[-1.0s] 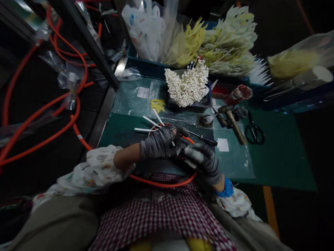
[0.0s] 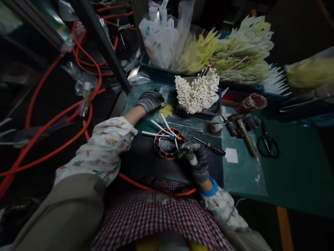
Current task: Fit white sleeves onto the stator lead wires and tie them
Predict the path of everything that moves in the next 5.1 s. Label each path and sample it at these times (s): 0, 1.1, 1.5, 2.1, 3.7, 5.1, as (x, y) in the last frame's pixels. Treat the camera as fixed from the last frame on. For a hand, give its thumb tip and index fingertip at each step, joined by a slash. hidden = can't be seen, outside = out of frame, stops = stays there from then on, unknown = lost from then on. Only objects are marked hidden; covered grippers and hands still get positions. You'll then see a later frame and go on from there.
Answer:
copper-wound stator with white sleeves and orange cable: (168, 144) (169, 143) (169, 143) (170, 143) (171, 145) (178, 152)
left hand: (163, 104)/(162, 101) (162, 101)/(162, 97) (164, 104)/(165, 99) (164, 146)/(169, 149) (171, 161)/(170, 132) (175, 173)/(168, 149)
right hand: (185, 153)/(184, 151) (181, 156)/(180, 151) (182, 155)/(183, 153) (189, 148)/(188, 145) (168, 159)/(163, 152) (180, 167)/(191, 152)

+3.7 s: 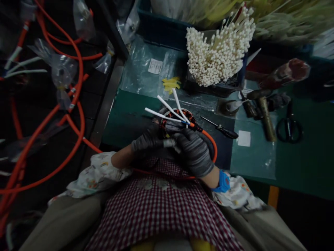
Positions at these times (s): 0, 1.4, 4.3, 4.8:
copper-wound stator with white sleeves and orange cable: (176, 125) (184, 133) (187, 133) (167, 129)
left hand: (176, 142)/(176, 110) (179, 155)/(173, 129) (188, 146)/(192, 123) (167, 141)/(160, 113)
right hand: (172, 140)/(166, 133) (184, 148)/(199, 133) (187, 148)/(202, 128) (227, 122)/(224, 119)

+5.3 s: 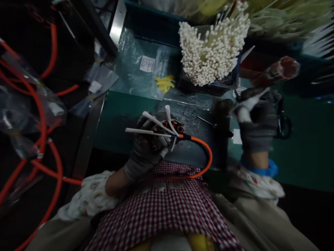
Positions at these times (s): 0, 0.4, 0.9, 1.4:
copper-wound stator with white sleeves and orange cable: (166, 134) (166, 135) (168, 138) (170, 140)
small white glue bottle with nozzle: (249, 104) (180, 159) (177, 161) (183, 159)
left hand: (166, 143)/(160, 118) (166, 151)/(158, 136) unknown
right hand: (240, 108)/(242, 105) (176, 162)/(173, 154) (170, 164)/(168, 156) (175, 160)/(173, 155)

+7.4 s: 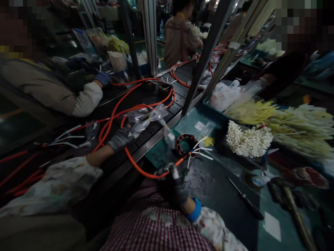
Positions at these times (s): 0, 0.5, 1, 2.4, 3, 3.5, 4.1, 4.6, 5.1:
copper-wound stator with white sleeves and orange cable: (186, 145) (185, 147) hidden (190, 155) (187, 156) (187, 155) (190, 156) (190, 155) (188, 157)
short yellow sleeve: hidden hidden hidden hidden hidden hidden hidden (206, 134) (199, 145)
left hand: (137, 132)/(136, 126) (130, 112)/(130, 108) unknown

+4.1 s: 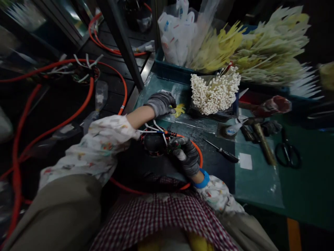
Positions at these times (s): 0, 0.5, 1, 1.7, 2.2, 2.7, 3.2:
short yellow sleeve: hidden (174, 103) (168, 120) (158, 153) hidden hidden hidden
left hand: (171, 111)/(172, 107) (171, 108)/(171, 104) (148, 144)/(151, 144) (147, 159)/(156, 156) (137, 150)/(139, 149) (147, 139)/(136, 126) (148, 142)/(150, 127)
right hand: (171, 150)/(173, 145) (171, 149)/(172, 144) (180, 141)/(182, 141) (165, 150)/(167, 149) (148, 153)/(146, 145) (148, 151)/(149, 146) (150, 150)/(152, 144)

